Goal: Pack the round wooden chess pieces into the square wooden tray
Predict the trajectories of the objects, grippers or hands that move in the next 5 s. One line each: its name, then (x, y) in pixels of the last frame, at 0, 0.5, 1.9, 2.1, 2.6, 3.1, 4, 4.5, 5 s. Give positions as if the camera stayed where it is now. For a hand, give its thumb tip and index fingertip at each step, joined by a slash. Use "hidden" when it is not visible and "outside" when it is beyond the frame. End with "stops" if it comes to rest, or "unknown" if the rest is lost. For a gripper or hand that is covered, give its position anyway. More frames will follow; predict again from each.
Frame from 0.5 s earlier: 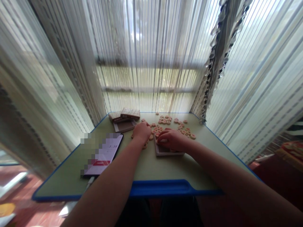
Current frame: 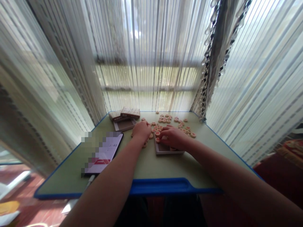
left hand: (149, 125)/(148, 126) (149, 126)/(149, 126) (151, 131)/(155, 130) (152, 131)/(155, 129) (150, 129)/(153, 124) (153, 131)/(158, 128) (151, 130)/(155, 128) stops
right hand: (160, 141)/(159, 140) (160, 141)/(159, 140) (166, 127)/(168, 131) (169, 124)/(171, 130) (171, 123)/(174, 129) stops

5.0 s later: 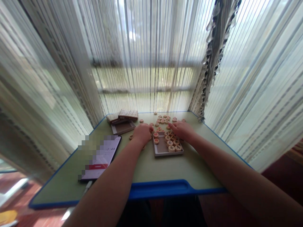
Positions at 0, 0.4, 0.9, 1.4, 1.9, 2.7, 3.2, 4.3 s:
left hand: (150, 130)/(153, 130) (147, 128)/(151, 126) (142, 125)/(146, 118) (140, 122)/(142, 116) (144, 113)/(148, 119) (142, 129)/(145, 126) (141, 137)/(141, 133) (140, 134)/(144, 129)
right hand: (169, 123)/(172, 128) (176, 123)/(175, 122) (175, 124)/(173, 125) (170, 122)/(170, 129) (176, 124)/(173, 120) (180, 122)/(179, 121) (180, 123)/(183, 122) (176, 122)/(177, 125)

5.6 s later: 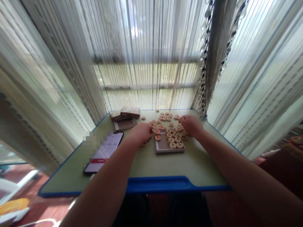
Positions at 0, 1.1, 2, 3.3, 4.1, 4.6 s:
round wooden chess piece with red character: hidden hidden (167, 118) (158, 134) stops
left hand: (150, 135)/(151, 134) (149, 128)/(152, 127) (151, 124)/(152, 126) (153, 129)/(155, 131) (153, 129)/(154, 131) (152, 128)/(155, 127)
right hand: (180, 117)/(180, 123) (179, 119)/(177, 119) (168, 121)/(167, 119) (158, 139)/(159, 138) (159, 138)/(158, 139) (173, 120)/(171, 119)

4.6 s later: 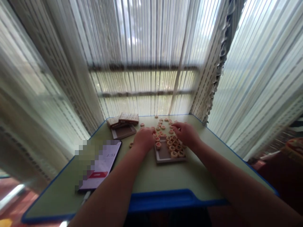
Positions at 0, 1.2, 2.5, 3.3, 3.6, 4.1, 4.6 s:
round wooden chess piece with red character: hidden (164, 132) (164, 155) (159, 152) stops
right hand: (173, 127)/(171, 126) (163, 133)/(166, 131) (166, 156)/(166, 156) (161, 153)/(160, 153) (161, 153)/(160, 152) (164, 143)/(162, 143) (161, 146)/(160, 145)

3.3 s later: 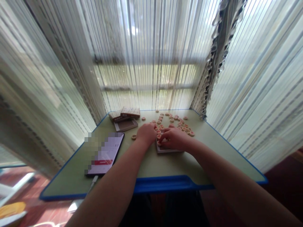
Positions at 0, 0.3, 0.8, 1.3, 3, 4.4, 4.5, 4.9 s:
left hand: (154, 129)/(156, 129) (154, 129)/(156, 130) (154, 129)/(155, 130) (153, 129)/(155, 130) (152, 126)/(151, 120) (140, 115)/(143, 112) (138, 115)/(142, 112) (138, 115)/(145, 115)
right hand: (161, 144)/(160, 143) (161, 144)/(160, 143) (164, 135)/(162, 134) (161, 138)/(160, 137) unknown

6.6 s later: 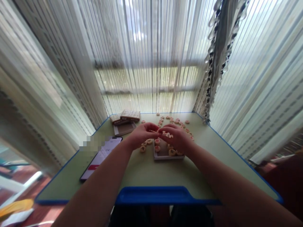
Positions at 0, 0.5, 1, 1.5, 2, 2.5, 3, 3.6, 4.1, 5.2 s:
round wooden chess piece with red character: (159, 132) (159, 136) (157, 146) stops
left hand: (161, 136)/(160, 130) (153, 131)/(155, 128) (150, 127)/(152, 126) (149, 126)/(151, 126) (149, 132)/(151, 130) (144, 131)/(149, 129) (141, 130)/(146, 127) (144, 133)/(149, 131) (144, 133)/(150, 130) (146, 135)/(153, 133)
right hand: (161, 137)/(159, 133) (161, 141)/(158, 136) (158, 150)/(157, 148) (161, 141)/(161, 139) (183, 128)/(182, 128) (182, 127)/(180, 127) (174, 130)/(171, 131) (181, 129)/(174, 128) (182, 131)/(175, 130) (191, 130)/(187, 125)

